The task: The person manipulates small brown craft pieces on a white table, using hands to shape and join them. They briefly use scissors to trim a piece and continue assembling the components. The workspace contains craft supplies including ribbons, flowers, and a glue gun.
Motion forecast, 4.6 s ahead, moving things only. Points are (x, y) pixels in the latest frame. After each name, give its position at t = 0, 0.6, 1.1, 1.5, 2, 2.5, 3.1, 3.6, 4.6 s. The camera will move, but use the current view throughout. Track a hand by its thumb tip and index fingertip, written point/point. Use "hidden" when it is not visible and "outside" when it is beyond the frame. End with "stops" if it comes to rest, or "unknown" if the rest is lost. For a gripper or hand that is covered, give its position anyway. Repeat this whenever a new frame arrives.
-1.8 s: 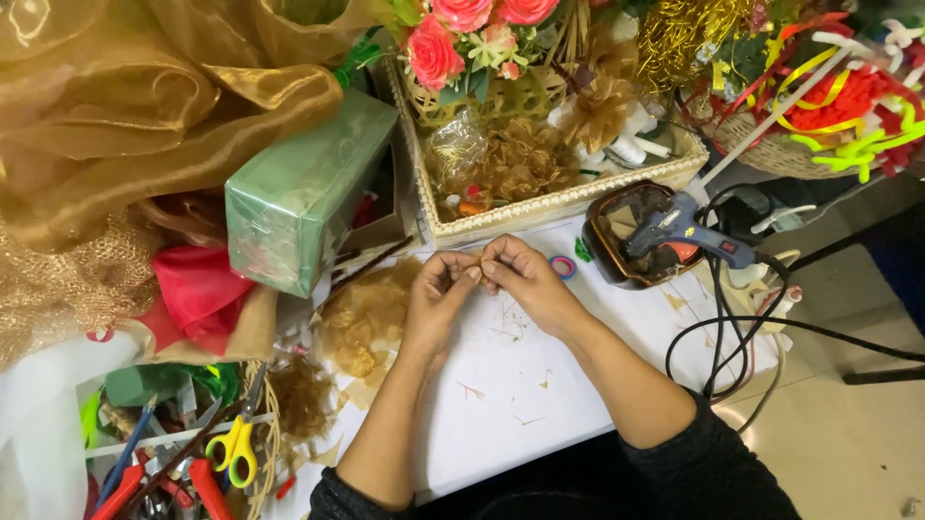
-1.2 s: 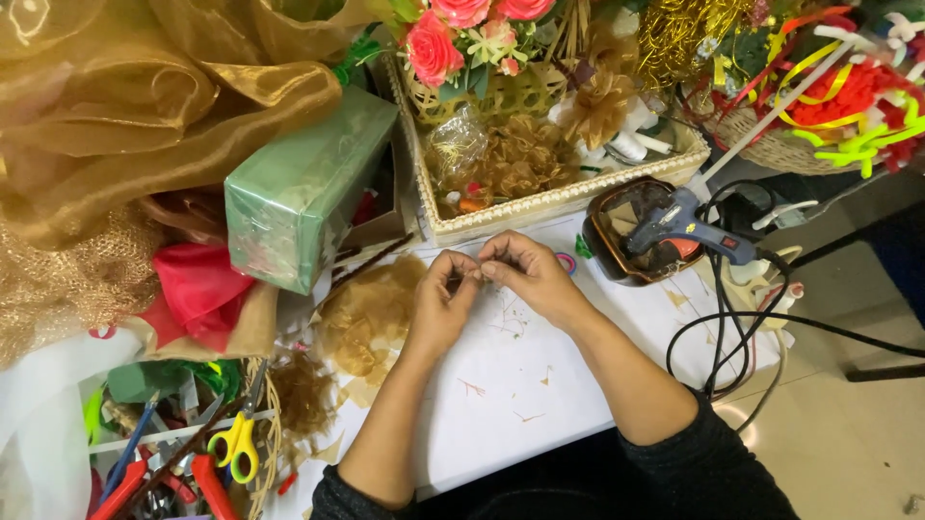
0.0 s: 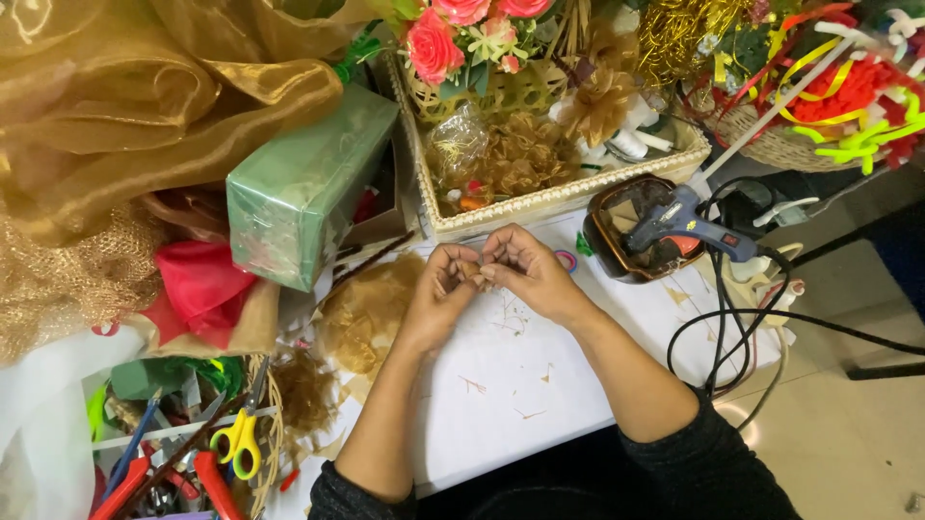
blue-handled scissors: (565, 260) (565, 260) (565, 260) (565, 260) (565, 260) (565, 260) (565, 260) (533, 270) (508, 310)
small brown organza petal: (474, 273) (476, 278) (471, 270) (469, 270) (462, 266) (461, 268) (453, 261) (446, 257) (442, 260)
left hand: (483, 281)/(474, 255) (479, 278)/(474, 252) (477, 278)/(467, 254) (477, 278)/(468, 255) (469, 269)/(461, 247) (468, 276)/(465, 253) (464, 272)/(457, 249) (458, 263)/(448, 241) (456, 267)/(445, 239)
right hand: (484, 270)/(487, 247) (487, 268)/(485, 254) (487, 271)/(483, 247) (502, 247)/(499, 234) (477, 282)/(473, 255) (492, 269)/(494, 270) (531, 256)/(527, 247) (554, 285)/(551, 265) (523, 329)/(497, 312)

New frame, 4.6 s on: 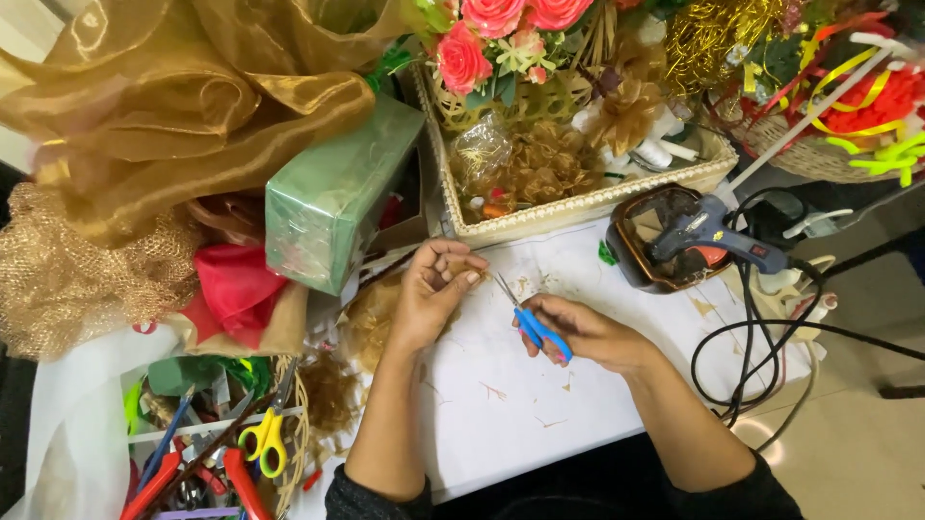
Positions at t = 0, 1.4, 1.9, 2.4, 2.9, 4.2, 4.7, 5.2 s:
blue-handled scissors: (529, 319) (522, 303) (521, 305) (519, 307) (521, 305) (521, 303) (568, 290) (568, 288)
small brown organza petal: (462, 267) (460, 274) (462, 276) (460, 275) (461, 276) (462, 272) (468, 271) (515, 285)
left hand: (476, 275)/(466, 247) (477, 287)/(469, 255) (476, 291)/(471, 258) (473, 288)/(467, 259) (475, 292)/(472, 262) (469, 283)/(465, 254) (479, 274)/(478, 260) (507, 289)/(503, 284)
right hand: (543, 338)/(517, 320) (534, 315)/(510, 310) (529, 324)/(510, 312) (532, 327)/(510, 315) (532, 330)/(509, 316) (530, 328)/(511, 307) (576, 314)/(582, 290) (538, 285)/(537, 267)

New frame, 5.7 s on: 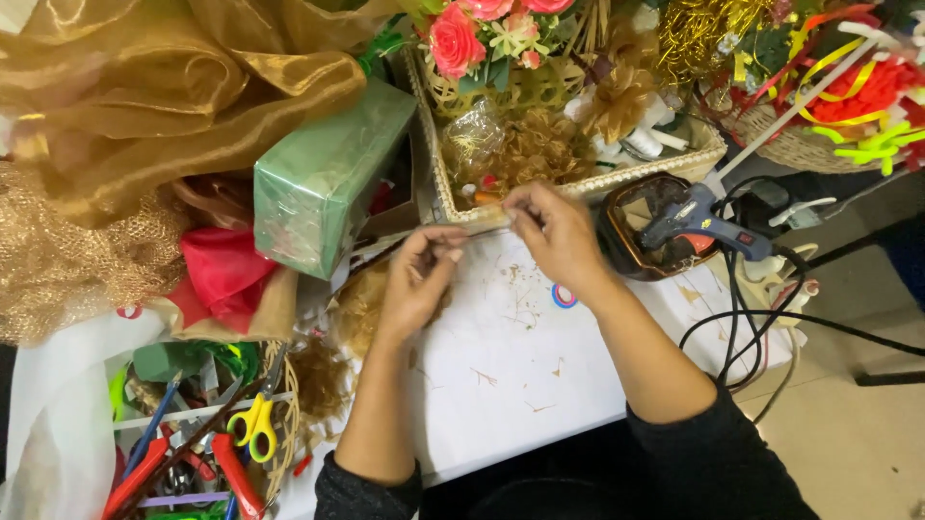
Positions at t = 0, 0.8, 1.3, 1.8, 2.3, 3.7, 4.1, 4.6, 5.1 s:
small brown organza petal: hidden hidden (432, 265) (458, 255) (473, 262) (485, 253) (485, 264) stops
left hand: (457, 250)/(461, 229) (410, 272)/(431, 242) (402, 252)/(417, 228) (466, 269)/(458, 238) (474, 273)/(469, 247) (475, 268)/(472, 252) (479, 264)/(484, 261) stops
right hand: (511, 215)/(506, 205) (407, 347)/(410, 344) (443, 265)/(440, 259) (475, 252)/(473, 243) (482, 262)/(483, 257) (497, 252)/(494, 234) (491, 259)/(488, 242) stops

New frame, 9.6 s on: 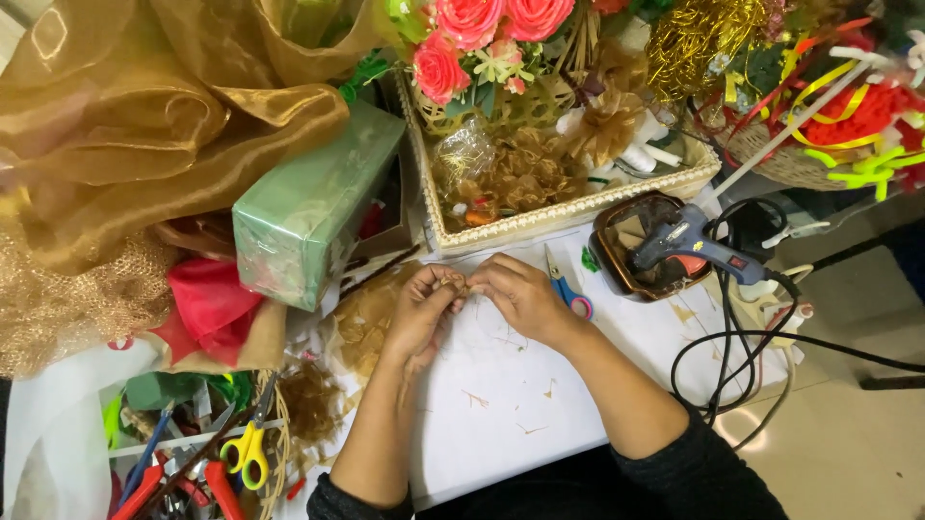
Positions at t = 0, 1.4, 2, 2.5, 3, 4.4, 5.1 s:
small brown organza petal: (458, 286) (473, 278) (474, 281) (478, 276) (455, 273) (471, 284) (479, 280)
left hand: (463, 283)/(458, 277) (466, 282)/(471, 277) (469, 273)/(476, 278) (475, 281)/(475, 283) (457, 270)/(460, 270) (471, 279)/(474, 279) (476, 282)/(476, 284)
right hand: (474, 283)/(469, 286) (481, 271)/(485, 280) (482, 274)/(484, 284) (491, 270)/(487, 285) (480, 274)/(482, 254) (481, 273)/(476, 280) (484, 274)/(485, 284)

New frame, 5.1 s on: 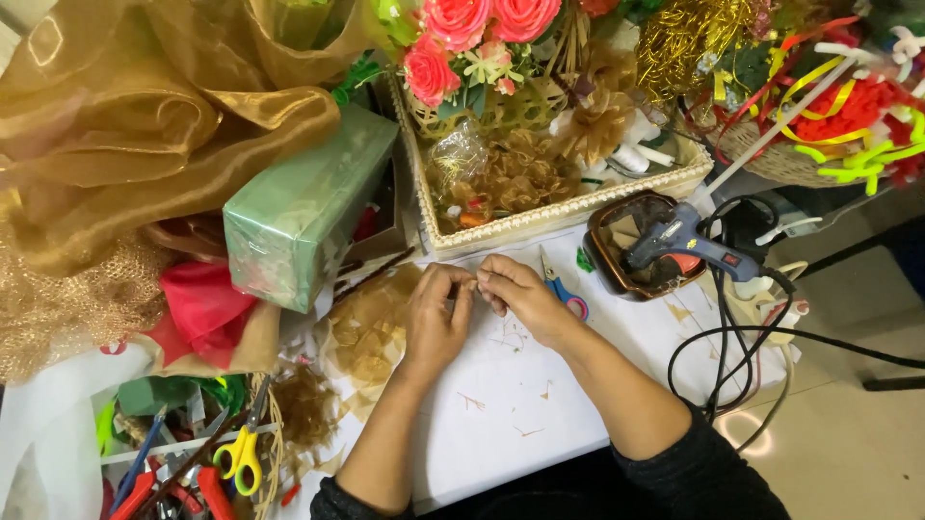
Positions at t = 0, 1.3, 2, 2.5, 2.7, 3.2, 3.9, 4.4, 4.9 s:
small brown organza petal: (474, 282) (477, 281) (460, 280) (472, 279) (475, 280) (460, 278) (470, 279) (431, 269) (431, 269)
left hand: (471, 283)/(471, 285) (469, 287)/(474, 289) (464, 276)/(464, 283) (470, 283)/(468, 283) (472, 288)/(471, 287) (463, 276)/(463, 279) (469, 288)/(467, 289) (436, 267)/(437, 266) (440, 271)/(442, 270)
right hand: (480, 275)/(481, 285) (483, 279)/(479, 282) (470, 280)/(470, 282) (482, 275)/(482, 284) (482, 277)/(484, 291) (469, 283)/(467, 265) (480, 277)/(484, 289) (491, 277)/(487, 272) (480, 300)/(481, 297)

